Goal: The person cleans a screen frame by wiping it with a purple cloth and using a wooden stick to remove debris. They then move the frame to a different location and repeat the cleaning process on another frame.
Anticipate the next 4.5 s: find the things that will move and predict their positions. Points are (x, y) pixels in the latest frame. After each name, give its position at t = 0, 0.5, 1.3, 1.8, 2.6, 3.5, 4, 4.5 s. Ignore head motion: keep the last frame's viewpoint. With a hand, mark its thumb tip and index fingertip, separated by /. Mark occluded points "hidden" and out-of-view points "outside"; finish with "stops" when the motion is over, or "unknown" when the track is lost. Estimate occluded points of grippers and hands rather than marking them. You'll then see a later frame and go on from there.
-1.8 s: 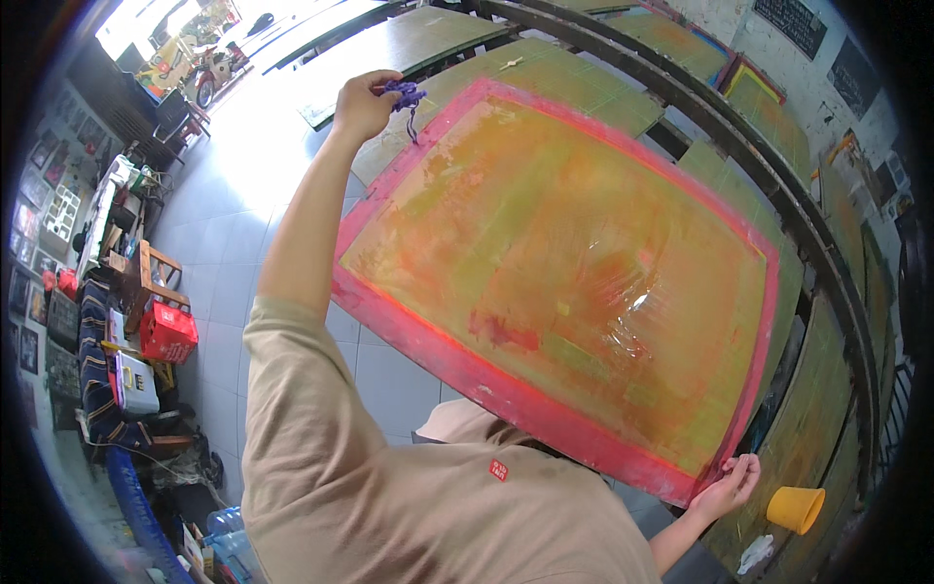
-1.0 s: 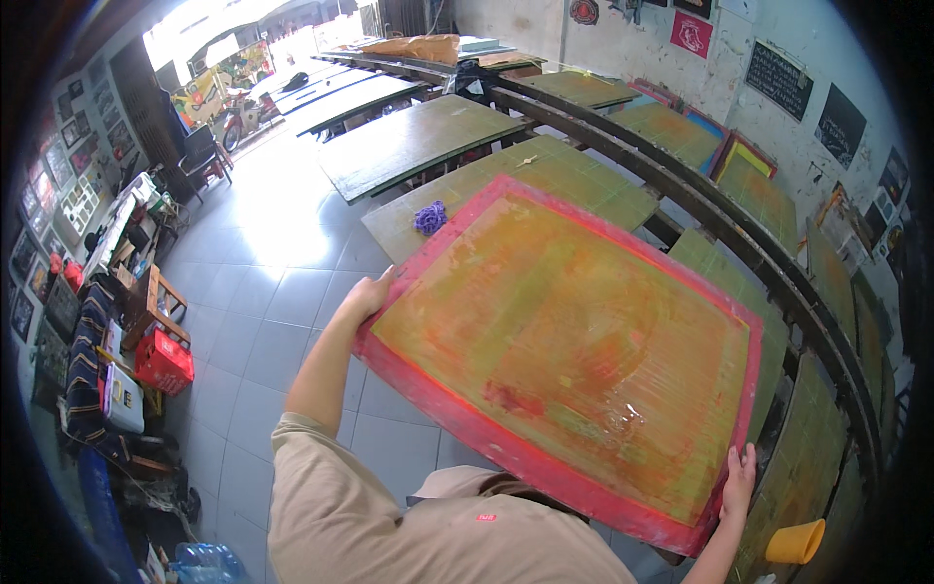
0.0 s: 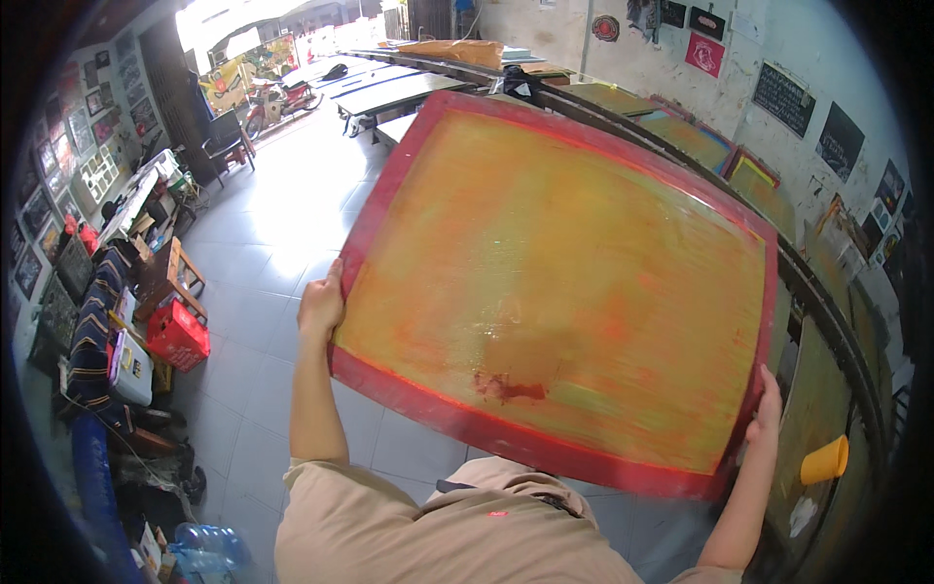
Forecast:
red-edged screen frame with orange mesh: (562, 285) (459, 354) (509, 515) outside hidden hidden hidden hidden
left hand: (335, 259)/(339, 298) (263, 338)/(281, 351) (397, 422)/(390, 431) (425, 422)/(418, 425) (641, 541)/(643, 536) (686, 582)/outside outside outside
right hand: (763, 368)/(753, 364) (709, 409)/(696, 395) (479, 565)/(508, 560) outside unknown

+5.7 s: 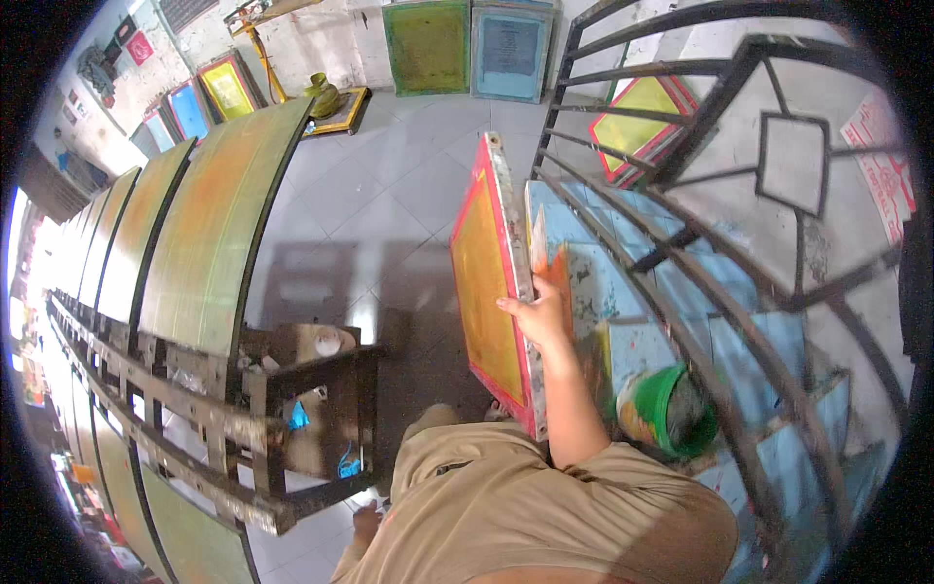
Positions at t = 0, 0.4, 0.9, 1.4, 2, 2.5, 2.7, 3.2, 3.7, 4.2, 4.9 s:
red-edged screen frame with orange mesh: (489, 289) (469, 175) (452, 93) (459, 58) (513, 43) (573, 70) (586, 75) (619, 94) (634, 108) (637, 123) (640, 132)
left hand: (373, 500)/(377, 506) (380, 422)/(383, 432) (357, 280)/(360, 289) (367, 240)/(363, 250) (411, 78)/(411, 85) (431, 93)/(424, 98) (459, 71)/(454, 79) (486, 68)/(479, 74) (495, 68)/(488, 73) (512, 73)/(506, 76) (509, 98)/(508, 102)
right hand: (500, 303)/(507, 287) (468, 159)/(473, 148) (465, 81)/(471, 75) (473, 51)/(476, 45) (527, 38)/(529, 34) (572, 60)/(577, 58) (586, 65)/(592, 64) (625, 93)/(632, 93) (642, 107)/(651, 109) (647, 121)/(654, 123) (668, 134)/(679, 136)

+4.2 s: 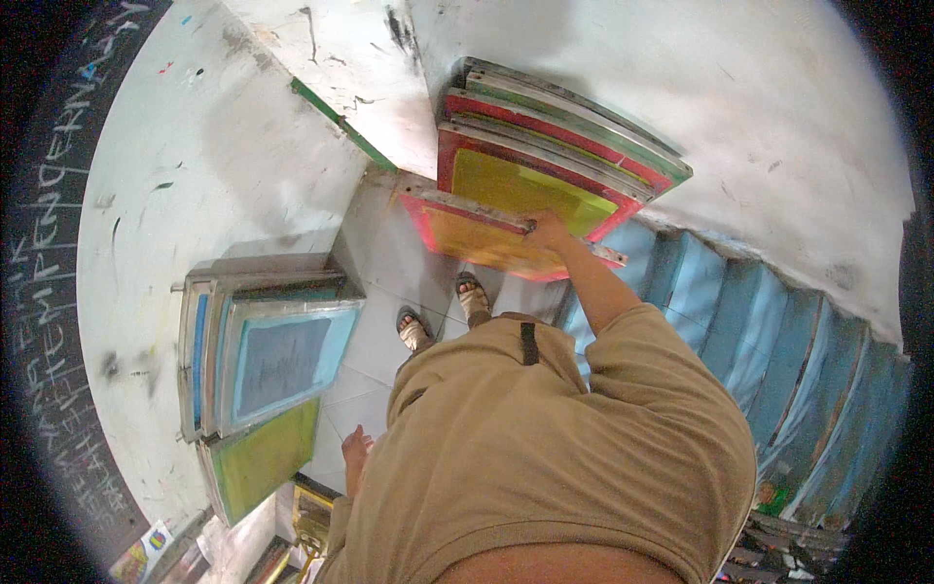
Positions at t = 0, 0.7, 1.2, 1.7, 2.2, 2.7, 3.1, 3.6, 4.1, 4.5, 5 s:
red-edged screen frame with orange mesh: (499, 239) (495, 219) (494, 214) (485, 226) stops
dark blue screen frame with text: (286, 359) (286, 359) (286, 359) (268, 359) (272, 362) (275, 370) (302, 395) (320, 395) (317, 393) (316, 395) (259, 463)
left hand: (358, 426)/(362, 432) (413, 442)/(410, 435) (364, 402)/(359, 403) (248, 357)/(224, 357) (252, 368)/(232, 356) (264, 384)/(244, 370) (303, 419)/(295, 404) (329, 423)/(315, 413) (324, 413)/(312, 413) (315, 410)/(308, 415) (217, 504)/(194, 495)
right hand: (525, 244)/(520, 216) (539, 186)/(542, 156) (548, 196)/(551, 164) (552, 263)/(568, 229) (582, 286)/(591, 257) (503, 270)/(516, 245) (534, 282)/(537, 267) (519, 273)/(526, 258) (535, 287)/(537, 280) (517, 263)/(517, 250) (357, 313)/(339, 263)

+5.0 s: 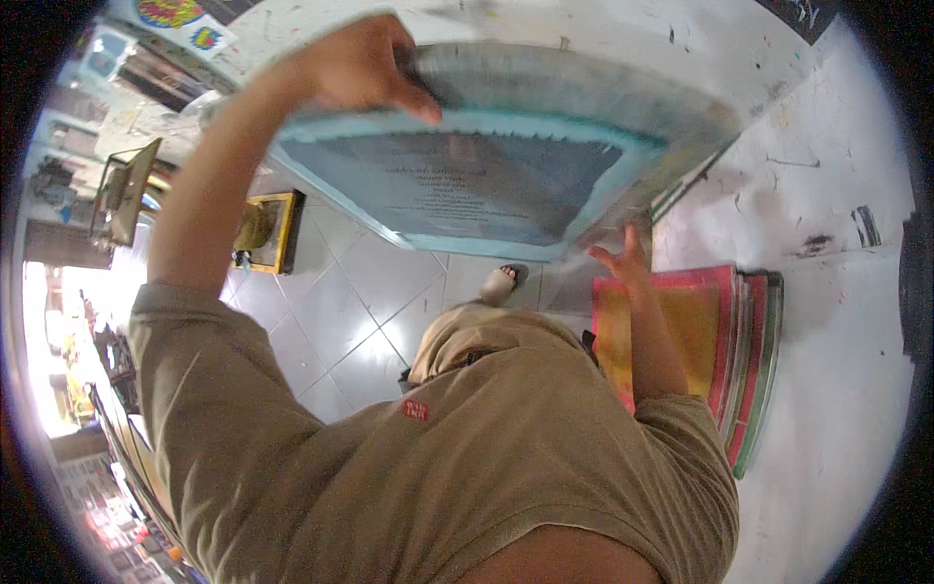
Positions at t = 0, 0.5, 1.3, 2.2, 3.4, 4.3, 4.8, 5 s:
dark blue screen frame with text: (460, 178) (570, 93) (580, 172) (579, 161) (556, 144) (545, 158) (479, 292) (475, 316)
left hand: (425, 123)/(400, 82) outside (435, 182)/(410, 145) (433, 208)/(381, 159) (408, 223)/(365, 161) (307, 185)/(340, 177) (271, 248)/(293, 222) (299, 270)/(335, 263)
right hand: (590, 249)/(620, 218) (744, 236)/(733, 220) (740, 231)/(722, 235) (742, 250)/(728, 251) (730, 253)/(726, 255) (715, 296)/(720, 274) (638, 331)/(641, 312) (649, 339)/(642, 326)

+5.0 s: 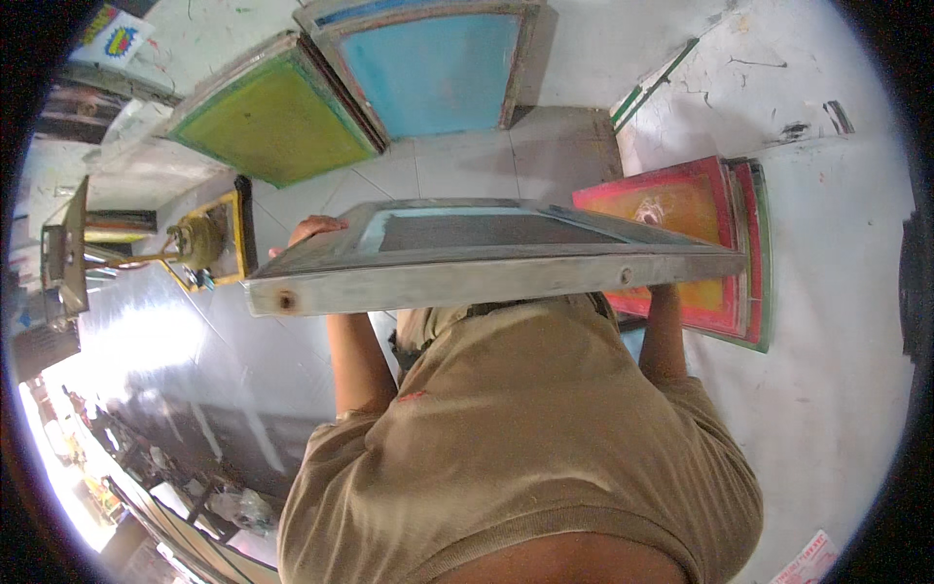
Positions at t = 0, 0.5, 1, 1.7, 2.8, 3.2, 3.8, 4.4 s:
dark blue screen frame with text: (489, 248) (358, 255) (520, 204) (645, 133) (648, 92) (655, 94) (650, 89) (647, 80)
left hand: (295, 250)/(331, 230) (468, 190)/(425, 207) (384, 229)/(395, 217) (376, 307)/(394, 321) (460, 309)/(466, 322) (485, 325)/(466, 325) (453, 306)/(465, 322) (498, 285)/(506, 302)
right hand: (653, 232)/(642, 223) (591, 245)/(600, 212) (540, 210)/(540, 183) (635, 140)/(637, 125) (645, 93)/(644, 81) (654, 94)/(652, 82) (648, 80)/(650, 65) (637, 76)/(641, 51)

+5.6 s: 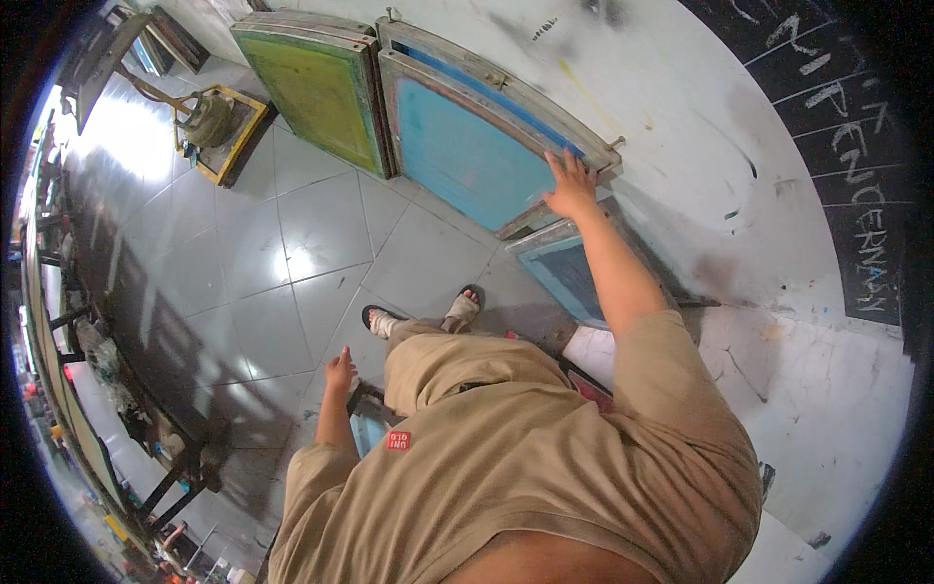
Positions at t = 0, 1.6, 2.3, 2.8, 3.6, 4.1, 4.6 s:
light blue screen frame: (470, 158) (410, 241) (310, 249) (216, 247) (269, 98) (316, 141) (278, 139)
left hand: (346, 345)/(350, 356) (431, 265)/(417, 268) (271, 291)/(270, 281) (151, 254)/(155, 250) (159, 258)/(171, 250) (192, 254)/(204, 261) (172, 287)/(186, 284)
right hand: (547, 195)/(550, 152) (553, 329)/(565, 317) (461, 315)/(471, 305) (295, 326)/(272, 285) unknown

